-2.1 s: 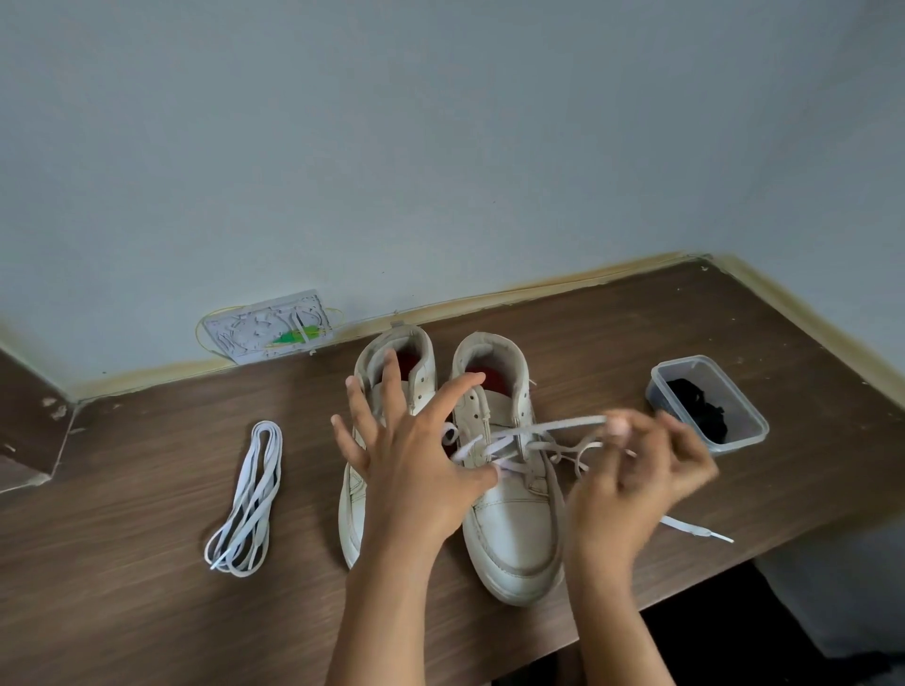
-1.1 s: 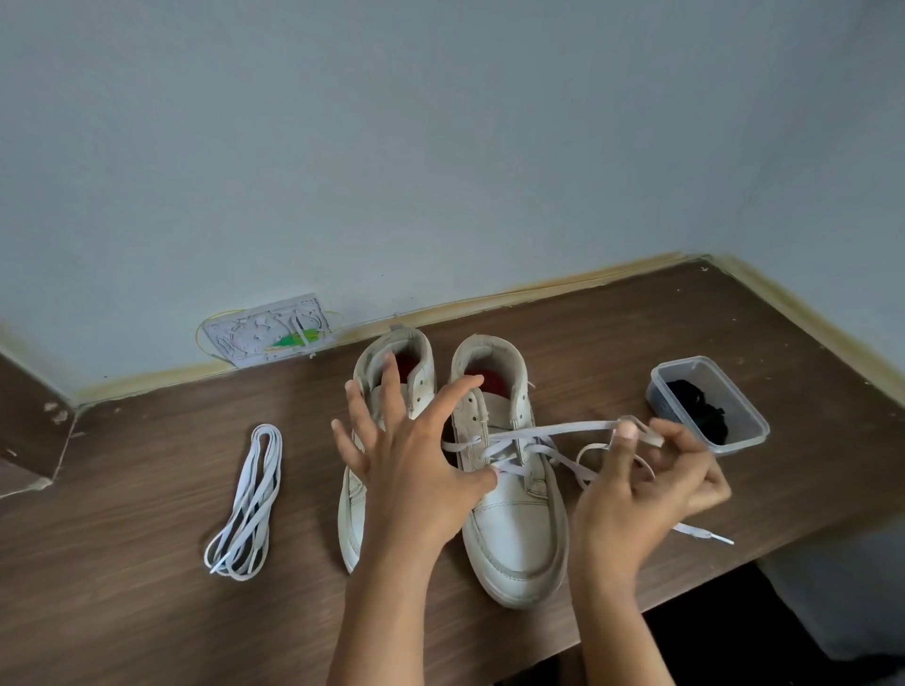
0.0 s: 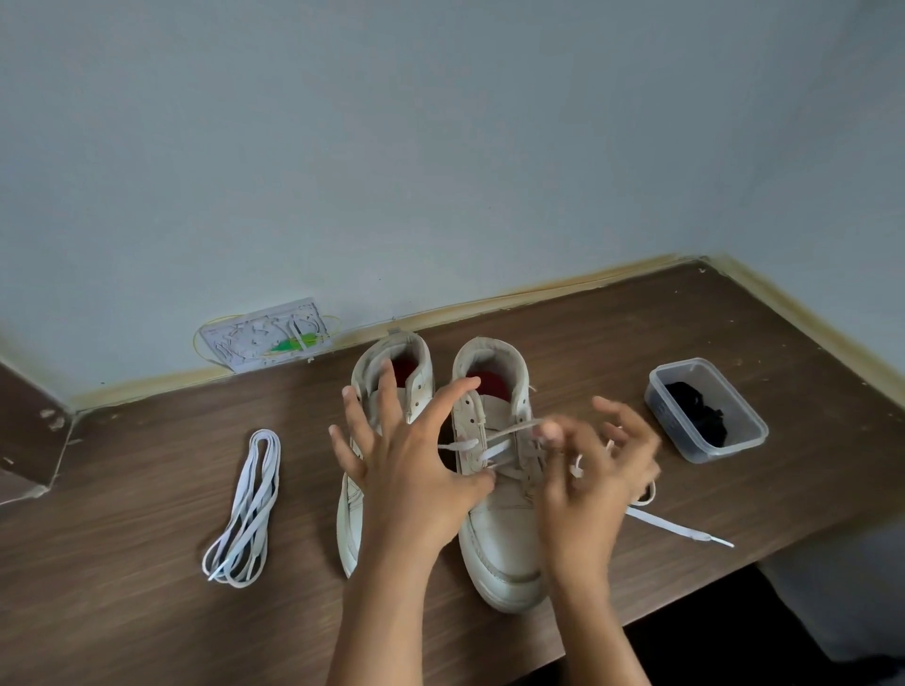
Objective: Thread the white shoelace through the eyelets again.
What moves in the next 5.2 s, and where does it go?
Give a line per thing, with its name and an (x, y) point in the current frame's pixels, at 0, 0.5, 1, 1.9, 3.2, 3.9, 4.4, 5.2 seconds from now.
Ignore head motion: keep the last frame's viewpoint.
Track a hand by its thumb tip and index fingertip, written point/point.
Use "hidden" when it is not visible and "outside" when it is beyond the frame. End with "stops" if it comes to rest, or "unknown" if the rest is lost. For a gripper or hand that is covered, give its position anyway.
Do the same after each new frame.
loose white shoelace: (573, 455) (623, 474) (584, 460) (607, 472) (589, 454) (584, 442) (582, 451) (572, 436)
white sneaker: (503, 480) (500, 480) (502, 478) (505, 467) (494, 458) stops
left hand: (497, 466)/(480, 369) (496, 462)/(478, 367) (498, 460)/(475, 364) (497, 446)/(510, 447) (454, 412)/(457, 414) (432, 381)/(427, 385) (489, 432)/(503, 431) (462, 406)/(487, 395)
right hand: (545, 423)/(534, 424) (504, 431)/(495, 415) (560, 441)/(552, 419) (459, 528)/(542, 450) (468, 509)/(551, 430) (468, 508)/(548, 429) (492, 524)/(549, 433) (470, 506)/(547, 427)

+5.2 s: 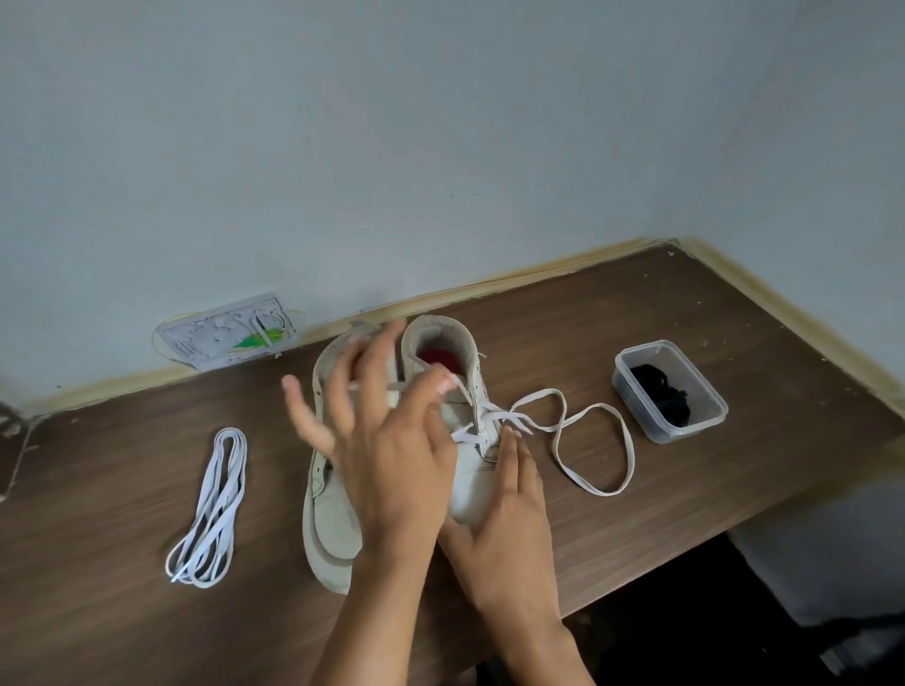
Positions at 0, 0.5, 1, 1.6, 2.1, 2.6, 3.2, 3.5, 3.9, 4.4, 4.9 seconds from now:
loose white shoelace: (530, 421) (513, 419) (500, 415) (476, 424) (490, 419) (486, 420) (488, 416) (427, 419) (470, 415) (416, 415) (450, 406)
left hand: (422, 396)/(446, 385) (456, 416)/(459, 421) (416, 399)/(429, 397) (364, 429)/(352, 452) (465, 420)/(471, 407) (458, 412)/(466, 424) (470, 429)/(475, 434) (356, 369)/(368, 363) (460, 415)/(466, 411) (337, 371)/(351, 367) (467, 417)/(467, 421)
right hand: (431, 495)/(512, 414) (439, 497)/(512, 416) (419, 481)/(502, 411) (440, 472)/(520, 408) (439, 475)/(517, 410) (438, 477)/(513, 413) (449, 485)/(511, 415) (428, 481)/(510, 409) (449, 481)/(507, 414) (430, 485)/(509, 408) (448, 484)/(511, 416)

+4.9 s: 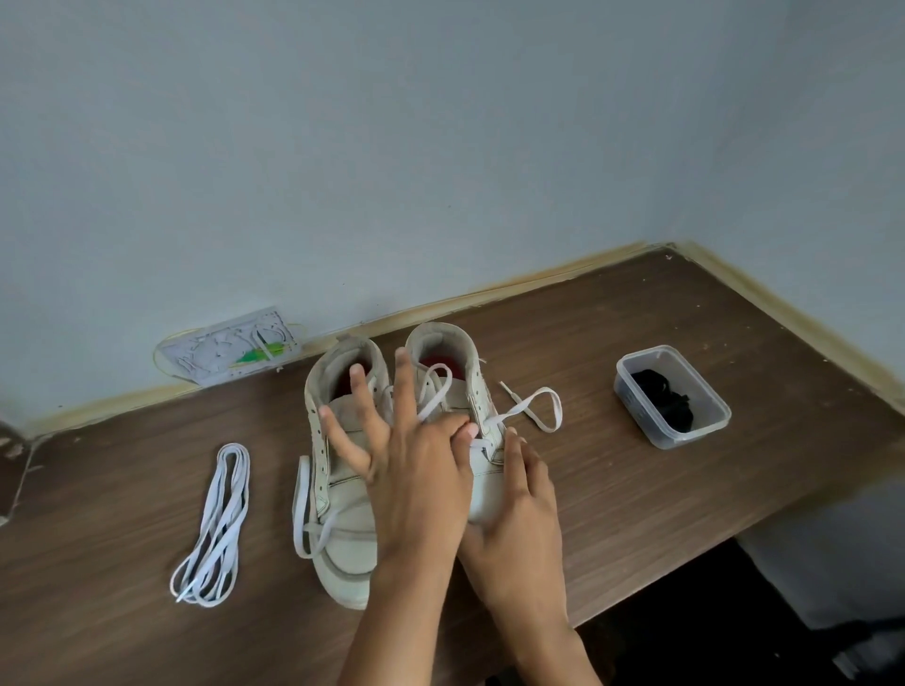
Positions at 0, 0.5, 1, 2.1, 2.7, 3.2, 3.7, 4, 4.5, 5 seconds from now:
loose white shoelace: (452, 417) (431, 417) (439, 389) (314, 479) (306, 491) (301, 493) (387, 447) (394, 435) (422, 455) (456, 442)
white sneaker: (474, 448) (466, 449) (467, 450) (466, 447) (458, 458) (456, 459) (451, 459) (449, 457) (454, 458) (457, 459)
left hand: (469, 428)/(470, 432) (406, 369)/(402, 360) (410, 388)/(432, 386) (443, 432)/(464, 419) (453, 434)/(459, 429) (442, 430)/(452, 429) (341, 431)/(344, 380) (446, 481)/(445, 388) (450, 462)/(427, 368) (450, 463)/(411, 370)
right hand: (452, 497)/(514, 426) (434, 495)/(512, 417) (452, 499)/(514, 421) (443, 496)/(505, 423) (476, 446)/(486, 434) (486, 438)/(486, 455) (489, 430)/(489, 430) (444, 452)/(441, 433) (478, 427)/(475, 410) (562, 413)/(558, 414)

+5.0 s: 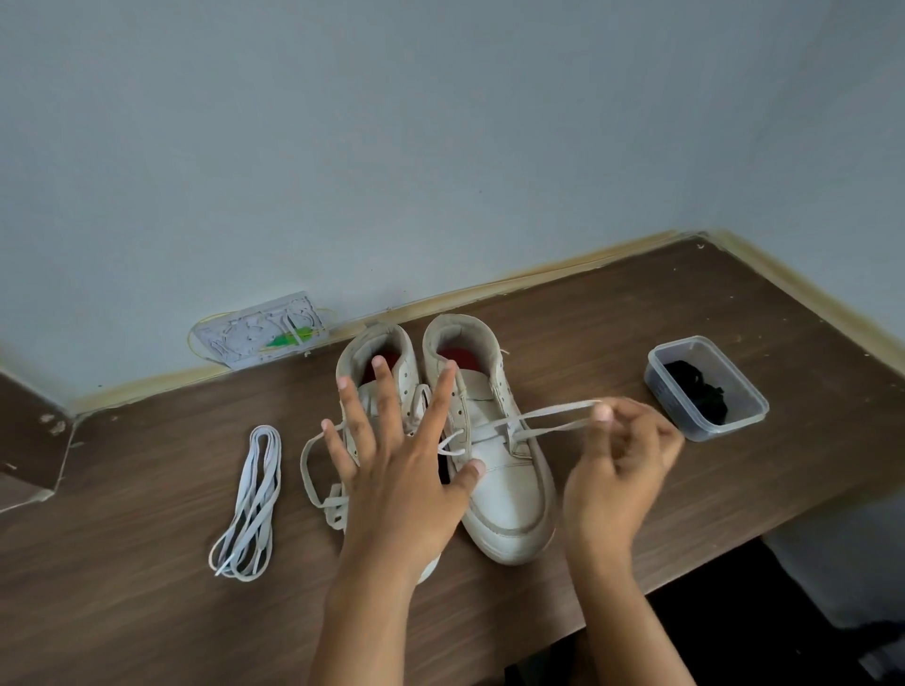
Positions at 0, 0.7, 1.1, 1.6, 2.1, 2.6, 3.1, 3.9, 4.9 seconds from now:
loose white shoelace: (488, 429) (484, 426) (481, 430) (489, 424) (469, 438) (493, 425) (491, 430) (495, 434) (458, 422)
white sneaker: (489, 446) (489, 445) (487, 444) (488, 445) (482, 440) (487, 443) (484, 440) (484, 430) (498, 427)
left hand: (481, 449)/(445, 356) (479, 450)/(448, 356) (481, 449)/(450, 355) (484, 449)/(398, 339) (485, 448)/(407, 338) (482, 450)/(429, 345) (482, 445)/(459, 353) (516, 499)/(505, 435) (503, 498)/(480, 444)
right hand: (596, 401)/(593, 402) (567, 402)/(566, 401) (530, 400)/(528, 392) (547, 403)/(557, 389) (475, 436)/(471, 427) (562, 395)/(568, 384) (511, 428)/(498, 428) (519, 433)/(514, 425) (536, 422)/(534, 425)

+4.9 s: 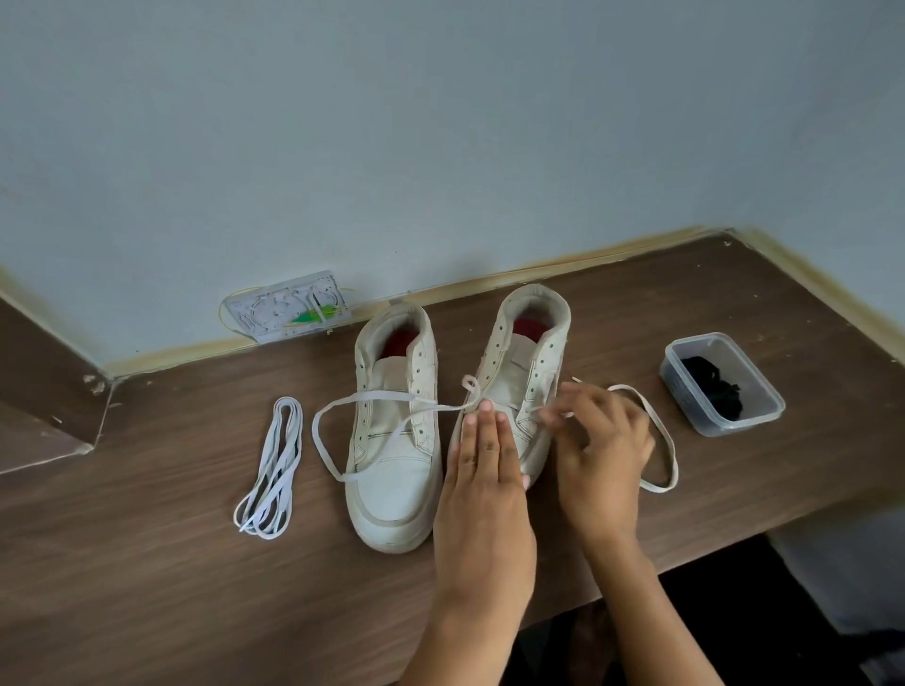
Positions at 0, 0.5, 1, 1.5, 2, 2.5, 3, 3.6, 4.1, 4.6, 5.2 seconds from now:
loose white shoelace: (474, 403) (535, 415) (617, 418) (626, 415) (655, 439) (667, 440) (623, 428) (624, 434) (684, 449) (673, 402) hidden
left hand: (514, 478)/(493, 426) (516, 493)/(497, 431) (518, 498)/(497, 437) (523, 497)/(502, 445) (522, 504)/(500, 449) (524, 504)/(499, 448) (527, 503)/(504, 448) (525, 454)/(516, 439) (516, 424)/(511, 411) (689, 330)/(670, 231) unknown
right hand: (550, 408)/(547, 411) (541, 411)/(550, 398) (672, 395)/(702, 403) (657, 400)/(654, 401) (536, 417)/(532, 415) (544, 410)/(556, 392) (641, 394)/(640, 406) (604, 413)/(605, 403) (602, 404)/(598, 394) (637, 157)/(608, 136) outside

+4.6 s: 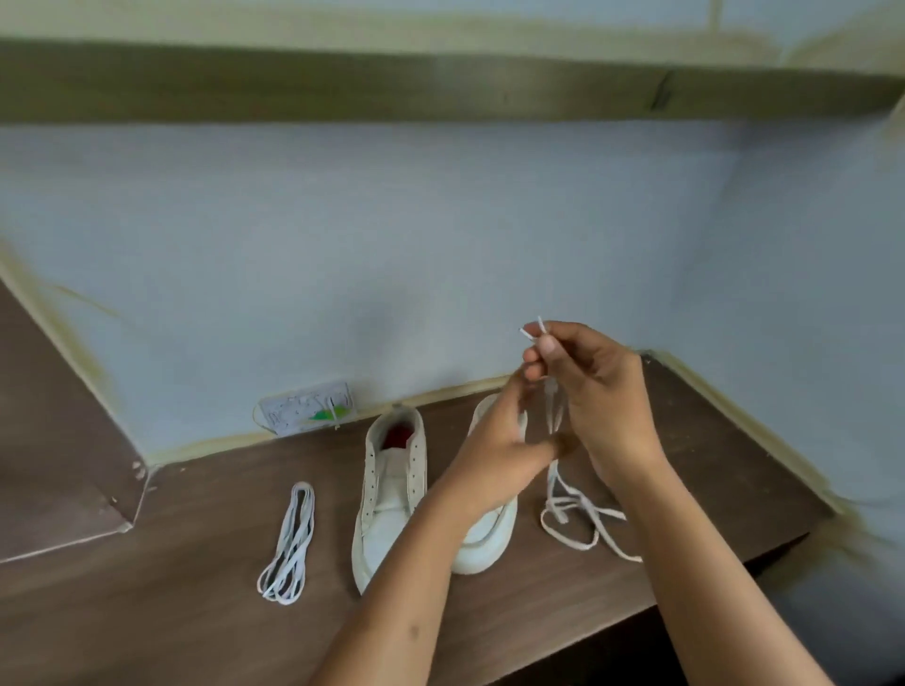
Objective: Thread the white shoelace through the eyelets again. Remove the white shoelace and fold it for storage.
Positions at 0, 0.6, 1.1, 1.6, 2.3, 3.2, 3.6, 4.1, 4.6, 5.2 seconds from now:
loose white shoelace: (559, 467) (491, 191) (515, 270) (483, 302) (342, 491) (304, 611) outside outside outside hidden
folded white shoelace: (290, 546) (290, 546) (290, 546) (290, 546) (290, 546) (268, 604) outside outside outside hidden
white sneaker: (485, 509) (485, 509) (485, 509) (485, 509) (485, 509) (485, 509) (485, 509) (485, 509) (485, 509) (477, 478)
left hand: (580, 430)/(568, 373) (448, 70)/(461, 147) (535, 49)/(549, 109) (327, 129)/(353, 160) (263, 516)/(269, 510) (250, 611)/(248, 610) outside outside outside (404, 559)/(370, 490)
right hand: (544, 339)/(528, 329) (719, 305)/(691, 284) (602, 274)/(644, 253) (485, 257)/(463, 320) (309, 420)/(297, 435) (262, 609)/(249, 602) outside outside outside (426, 565)/(440, 500)

